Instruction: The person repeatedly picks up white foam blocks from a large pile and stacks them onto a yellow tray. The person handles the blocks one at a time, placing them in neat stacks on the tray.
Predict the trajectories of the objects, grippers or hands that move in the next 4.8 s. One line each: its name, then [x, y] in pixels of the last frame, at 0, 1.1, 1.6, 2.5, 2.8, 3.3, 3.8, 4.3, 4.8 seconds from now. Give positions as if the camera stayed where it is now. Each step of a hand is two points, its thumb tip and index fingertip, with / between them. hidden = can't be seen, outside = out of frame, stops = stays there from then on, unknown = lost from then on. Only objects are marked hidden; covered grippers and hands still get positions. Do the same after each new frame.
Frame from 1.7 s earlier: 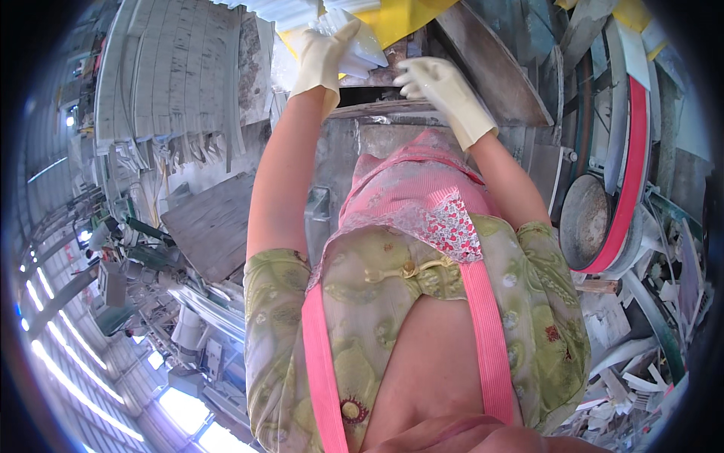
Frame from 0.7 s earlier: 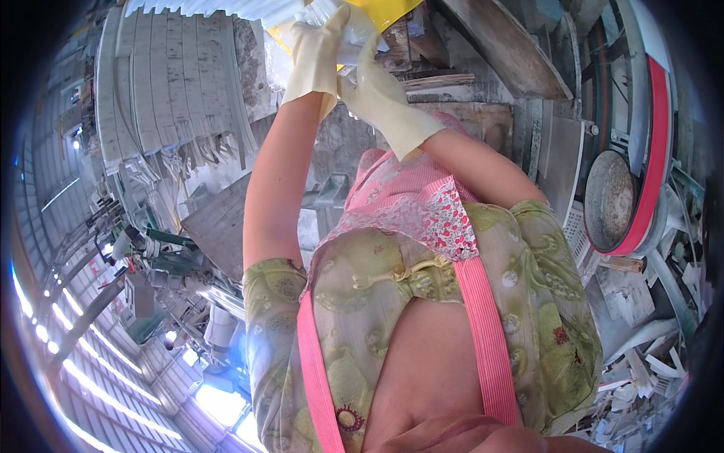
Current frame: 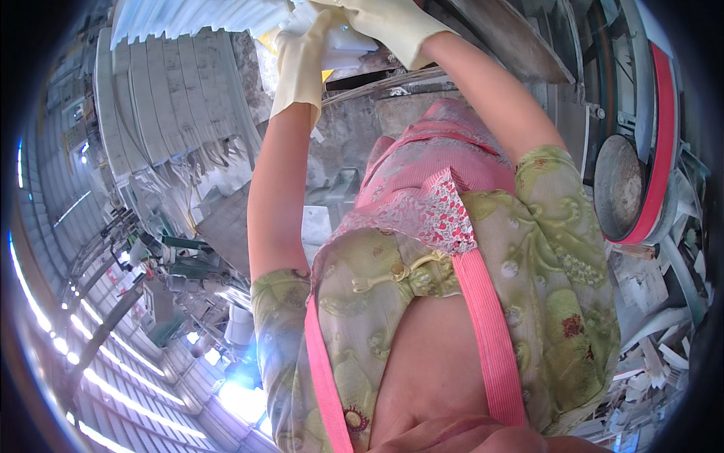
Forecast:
white square tile: hidden hidden hidden [653, 46] [642, 44] [651, 59] [654, 124] [650, 125] [668, 146]
white square tile: hidden hidden hidden hidden hidden hidden [653, 69] [648, 68] [667, 92]
left hand: [331, 33]/[331, 11] [325, 31]/[324, 10] [316, 14]/[303, 23] [305, 23]/[286, 29] [300, 26]/[278, 36] [302, 28]/[278, 36] [304, 22]/[285, 27] [311, 17]/[284, 28] [305, 19]/[291, 24]
right hand: [346, 3]/outside [327, 89]/[353, 55] [546, 32]/[547, 31] unknown

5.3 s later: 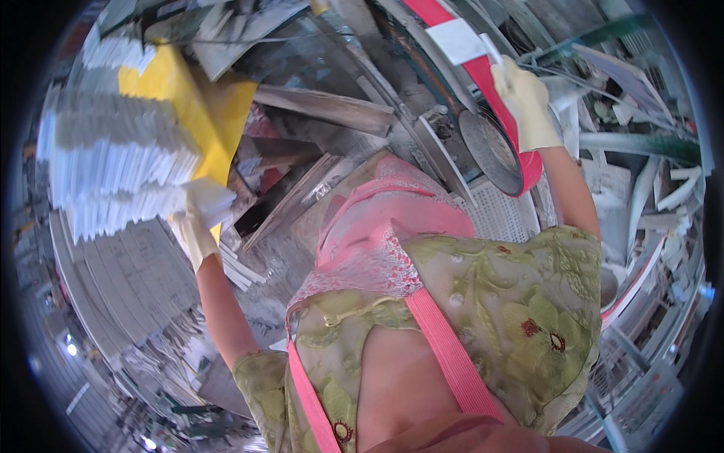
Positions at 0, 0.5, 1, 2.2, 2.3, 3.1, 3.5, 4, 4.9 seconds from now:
white square tile: [491, 52] [203, 186] hidden hidden hidden hidden hidden hidden hidden
white square tile: hidden outside outside outside outside [469, 59] [470, 62] outside hidden
left hand: [190, 191]/[183, 196] [200, 194]/[184, 190] [195, 188]/[185, 199] [191, 201]/[177, 219] [192, 198]/[176, 217] [191, 193]/[175, 206] [194, 191]/[179, 196] [214, 175]/[188, 201] [229, 165]/[196, 194]
right hand: [493, 68]/[501, 67] [209, 182]/[209, 183] [450, 55]/[445, 41] outside [475, 17]/[467, 6] [480, 78]/[467, 46] [468, 83]/[464, 52] outside unknown

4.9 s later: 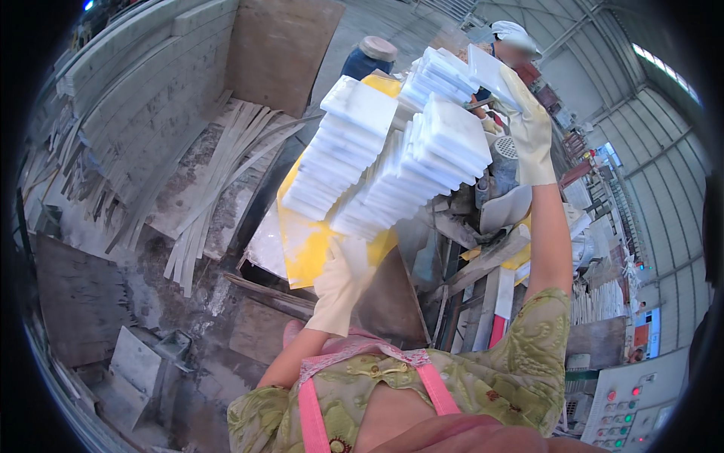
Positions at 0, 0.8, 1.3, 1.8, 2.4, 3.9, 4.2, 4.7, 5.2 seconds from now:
white square tile: [492, 75] [471, 61] [455, 61] [459, 62] [459, 62] [459, 62] [459, 62] hidden hidden
white square tile: hidden hidden hidden hidden hidden [499, 324] [524, 193] [436, 55] [437, 58]
left hand: [373, 271]/[322, 237] [372, 276]/[322, 242] [371, 274]/[322, 238] [367, 271]/[316, 236] [357, 269]/[312, 233] [338, 246]/[292, 221] [350, 253]/[299, 232] [354, 266]/[305, 238] [350, 271]/[305, 238]
right hand: [515, 107]/[503, 71] [491, 81]/[482, 58] [466, 71]/[463, 62] [486, 69]/[482, 64] [507, 222]/[497, 226] [499, 343]/[505, 336] [536, 192]/[525, 177] [458, 67]/[460, 52] [459, 56]/[462, 42]

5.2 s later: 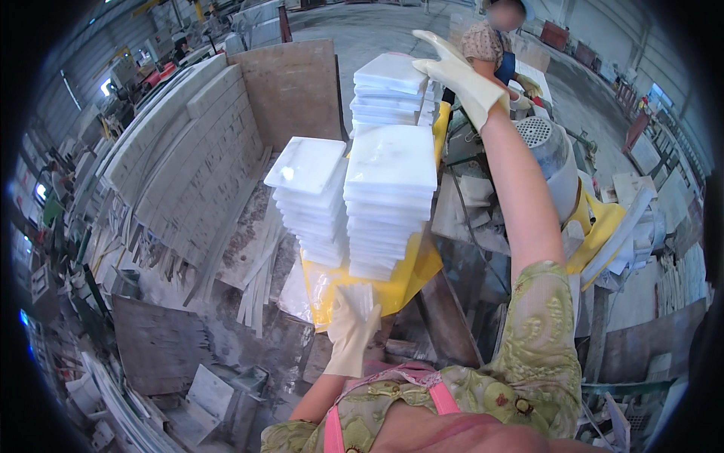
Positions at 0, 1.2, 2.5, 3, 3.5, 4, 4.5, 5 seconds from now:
white square tile: [391, 69] [387, 67] [416, 63] [400, 69] hidden hidden hidden hidden
left hand: [377, 310]/[329, 285] [383, 309]/[333, 285] [388, 309]/[340, 284] [379, 306]/[332, 281] [366, 294]/[326, 272] [367, 297]/[334, 280] [365, 291]/[333, 272] [355, 282]/[332, 263]
right hand: [409, 57]/[411, 37] [409, 75]/[399, 64] [397, 51]/[410, 46] [422, 82]/[422, 53] [409, 109]/[400, 80] [550, 389]/[568, 379] [536, 389]/[559, 368] [527, 391]/[546, 370]

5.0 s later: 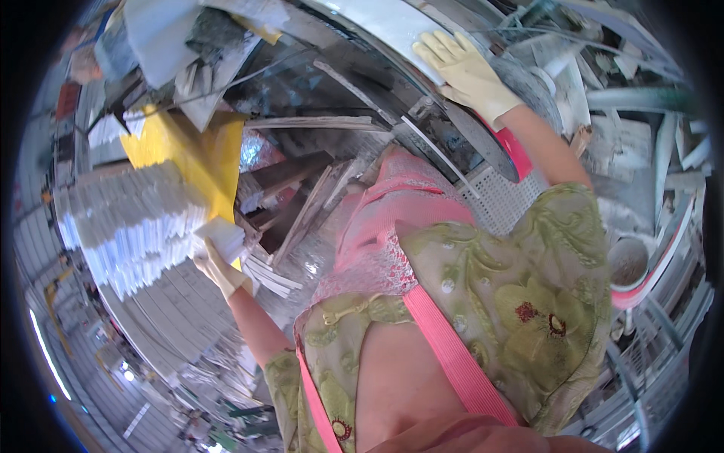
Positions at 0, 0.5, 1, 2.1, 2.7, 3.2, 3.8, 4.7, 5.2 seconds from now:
white square tile: [443, 62] [287, 107] [213, 230] hidden hidden hidden hidden hidden hidden
white square tile: hidden [391, 38] [391, 38] [427, 41] [195, 243] hidden hidden hidden hidden
white square tile: hidden hidden hidden hidden [388, 11] [388, 11] [398, 19] [215, 210] hidden
left hand: [204, 236]/[196, 242] [213, 227]/[206, 232] [209, 224]/[198, 225] [207, 227]/[201, 231] [208, 226]/[203, 236] [210, 228]/[205, 240] [210, 226]/[198, 242] [217, 213]/[205, 239] [224, 211]/[203, 245]
right hand: [441, 83]/[419, 48] [293, 102]/[292, 95] [218, 237]/[220, 226] [419, 44]/[414, 21] [205, 228]/[208, 218] [348, 45]/[349, 15] [421, 27]/[395, 4] [223, 204]/[221, 194] [254, 236]/[230, 200]

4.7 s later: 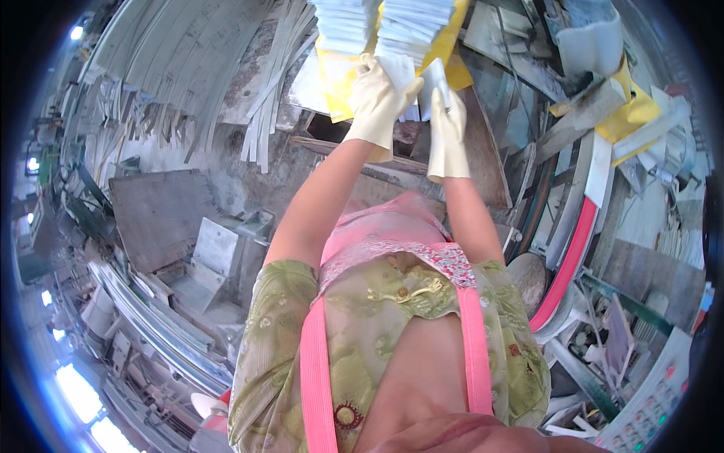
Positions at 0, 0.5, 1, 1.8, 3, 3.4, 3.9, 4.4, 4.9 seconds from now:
short stack of white square tiles: [395, 79] [395, 79] [395, 79] [374, 91] [380, 94] [405, 81] [386, 96] [216, 74] [152, 71]
left hand: [420, 82]/[363, 62] [421, 90]/[358, 61] [381, 113]/[366, 52] [349, 84]/[330, 76] [375, 115]/[360, 51] [401, 104]/[380, 54] [373, 117]/[375, 55] [206, 90]/[206, 50] [149, 86]/[157, 54]
right hand: [434, 91]/[433, 82] [380, 124]/[407, 84] [399, 100]/[393, 94] [382, 60]/[368, 63] [382, 60]/[369, 62] [403, 65]/[393, 58] [392, 107]/[402, 106] [231, 83]/[232, 78] [147, 91]/[159, 64]

